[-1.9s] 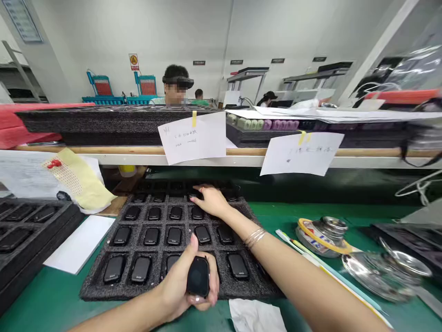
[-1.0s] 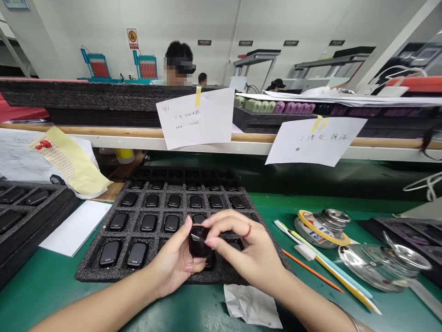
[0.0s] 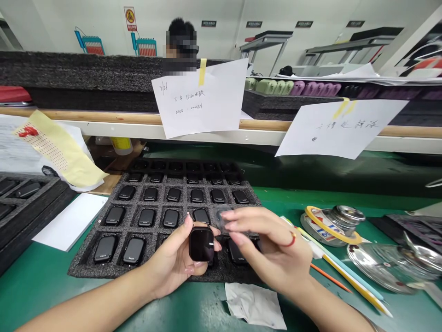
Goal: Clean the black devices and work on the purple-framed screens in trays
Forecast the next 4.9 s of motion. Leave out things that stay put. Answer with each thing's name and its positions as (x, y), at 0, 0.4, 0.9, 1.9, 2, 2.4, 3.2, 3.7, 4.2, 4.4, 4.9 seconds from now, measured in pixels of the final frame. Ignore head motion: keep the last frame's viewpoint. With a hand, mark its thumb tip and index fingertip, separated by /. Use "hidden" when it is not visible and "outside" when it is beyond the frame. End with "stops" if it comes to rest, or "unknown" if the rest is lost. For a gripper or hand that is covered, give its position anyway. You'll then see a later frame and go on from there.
black rounded device: (201, 244) (201, 243) (201, 244) (199, 242) (202, 216) (180, 177) hidden hidden hidden hidden hidden
clear protective film: (221, 218) (203, 244) (199, 246) (199, 242) (202, 216) hidden hidden hidden hidden hidden hidden
stack of black devices: hidden hidden hidden hidden hidden hidden hidden hidden hidden (220, 160) (213, 176)
left hand: (194, 215)/(215, 234) (194, 214)/(213, 232) (194, 216)/(211, 234) (194, 211)/(208, 234) (194, 210)/(205, 232) (212, 232)/(212, 253) (215, 234)/(217, 253) (214, 230)/(217, 252) (220, 233)/(219, 252) (221, 238)/(218, 254) (225, 247)/(220, 258)
right hand: (233, 231)/(227, 230) (227, 260)/(207, 252) (217, 264)/(199, 261) (201, 252)/(196, 222) (200, 224)/(196, 200) (172, 176)/(173, 170) (193, 164)/(193, 160) (206, 165)/(206, 162) (220, 166)/(221, 162) (216, 166)/(215, 160) (209, 177)/(209, 172)

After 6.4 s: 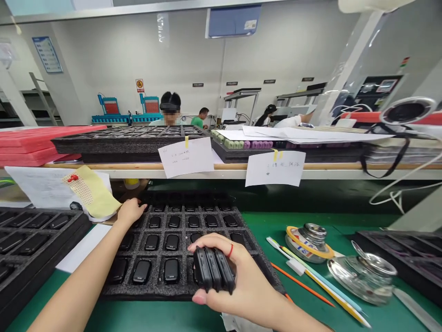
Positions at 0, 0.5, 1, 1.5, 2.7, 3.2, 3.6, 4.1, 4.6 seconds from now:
stack of black devices: (213, 270) (214, 279) (208, 276) (204, 270) (197, 283) (198, 287) (197, 287) (199, 296) (200, 272)
left hand: (145, 204)/(141, 201) (167, 212)/(165, 207) (194, 253)/(207, 265) (193, 249)/(208, 263) (216, 304)/(212, 268) (214, 300)/(213, 273) (214, 304)/(212, 275) (210, 298)/(219, 273) (218, 321)/(189, 230)
right hand: (195, 292)/(194, 249) (194, 297)/(199, 248) (184, 302)/(193, 236) (185, 299)/(198, 218) (186, 324)/(185, 235) (185, 323)/(180, 253) (185, 324)/(180, 255) (209, 281)/(190, 226) (188, 301)/(203, 219)

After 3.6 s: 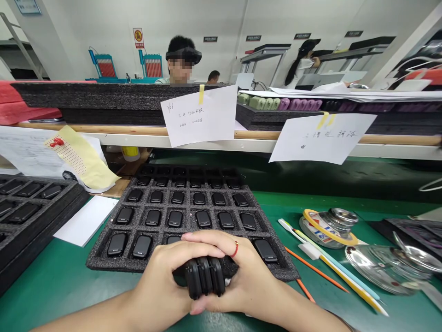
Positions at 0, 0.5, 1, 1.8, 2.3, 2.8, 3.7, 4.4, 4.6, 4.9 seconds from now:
stack of black devices: (204, 277) (207, 288) (211, 264) (204, 261) (209, 261) (211, 262) (204, 264) (202, 276) (204, 281) (204, 281)
left hand: (223, 295)/(224, 264) (218, 287)/(235, 266) (231, 320)/(195, 209) (224, 273)/(215, 240) (233, 301)/(215, 250) (219, 287)/(214, 233) (227, 285)/(219, 246) (213, 287)/(227, 249) (213, 285)/(230, 253) (209, 282)/(229, 255)
right hand: (189, 318)/(184, 239) (227, 283)/(197, 204) (193, 296)/(216, 198) (195, 279)/(210, 201) (193, 283)/(213, 195) (195, 288)/(209, 200) (192, 284)/(201, 211) (246, 240)/(222, 196) (237, 223)/(211, 203) (228, 257)/(190, 229)

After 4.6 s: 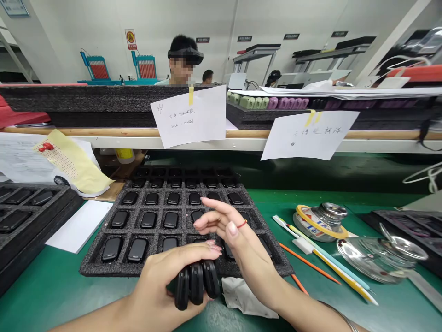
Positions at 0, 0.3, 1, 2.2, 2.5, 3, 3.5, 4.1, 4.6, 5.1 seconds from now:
stack of black devices: (198, 283) (198, 283) (196, 275) (192, 261) (192, 260) (187, 260) (187, 265) (190, 271) (189, 269) (189, 267)
orange pry stick: (300, 285) (300, 285) (300, 285) (300, 285) (300, 285) (324, 245) outside (242, 254) (242, 261) (243, 258)
left hand: (207, 286)/(222, 254) (204, 283)/(222, 256) (212, 288)/(220, 250) (207, 264)/(214, 249) (206, 263)/(195, 246) (209, 260)/(188, 250) (206, 262)/(191, 255) (206, 278)/(194, 265) (205, 279)/(194, 261) (207, 276)/(194, 257)
right hand: (229, 223)/(204, 204) (219, 257)/(183, 230) (209, 260)/(180, 237) (284, 231)/(275, 230) (299, 254)/(296, 258) (334, 259)/(333, 264) outside (211, 256)/(212, 269) (211, 259)/(210, 274) (210, 257)/(209, 271)

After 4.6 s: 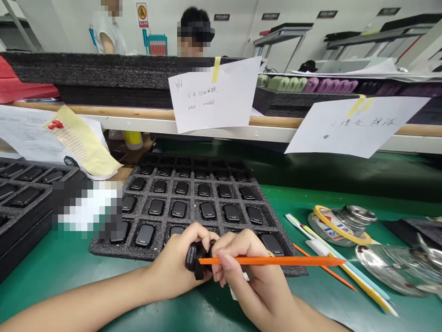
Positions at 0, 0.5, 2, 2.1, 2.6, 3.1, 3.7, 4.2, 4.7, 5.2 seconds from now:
stack of black devices: (198, 259) (197, 257) (198, 257) (199, 258) (202, 265) (203, 266) (202, 266) (201, 257) (200, 255) (201, 252)
orange pry stick: (272, 261) (271, 258) (255, 234) (252, 233) (240, 233) (239, 229) (239, 238) (271, 249) (265, 251) (314, 233)
left hand: (213, 270)/(204, 251) (216, 267)/(204, 248) (216, 267)/(207, 250) (216, 269)/(207, 251) (210, 274)/(208, 261) (209, 274)/(212, 260) (212, 275)/(213, 257) (217, 273)/(208, 250) (219, 270)/(209, 248) (217, 268)/(203, 245)
right hand: (227, 253)/(225, 269) (225, 251)/(224, 265) (221, 233)/(223, 250) (220, 232)/(223, 248) (212, 232)/(224, 249) (211, 234)/(223, 250) (211, 241)/(223, 256) (224, 245)/(226, 261) (224, 242)/(224, 257) (304, 238)/(324, 263)

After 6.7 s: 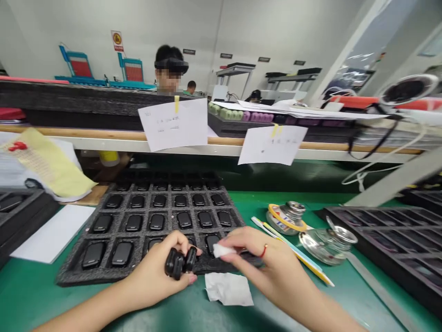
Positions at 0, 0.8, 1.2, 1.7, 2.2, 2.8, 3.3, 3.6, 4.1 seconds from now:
stack of black devices: (180, 262) (181, 270) (179, 275) (181, 277) (179, 274) (183, 279) (180, 279) (183, 272) (184, 274)
small white wipe: (223, 250) (190, 249) (178, 266) (179, 259) (188, 258) (188, 264) (182, 270) (194, 250) (192, 254)
left hand: (192, 276)/(183, 257) (194, 282)/(191, 261) (194, 284)/(195, 268) (194, 284)/(192, 273) (195, 288)/(198, 262) (194, 290)/(198, 265) (193, 287)/(198, 269) (196, 287)/(193, 262) (196, 288)/(195, 264)
right hand: (227, 250)/(224, 249) (188, 251)/(187, 250) (183, 264)/(182, 271) (183, 254)/(178, 253) (190, 259)/(189, 249) (186, 263)/(185, 271) (183, 265)/(182, 272) (190, 252)/(190, 256) (186, 258)/(188, 261)

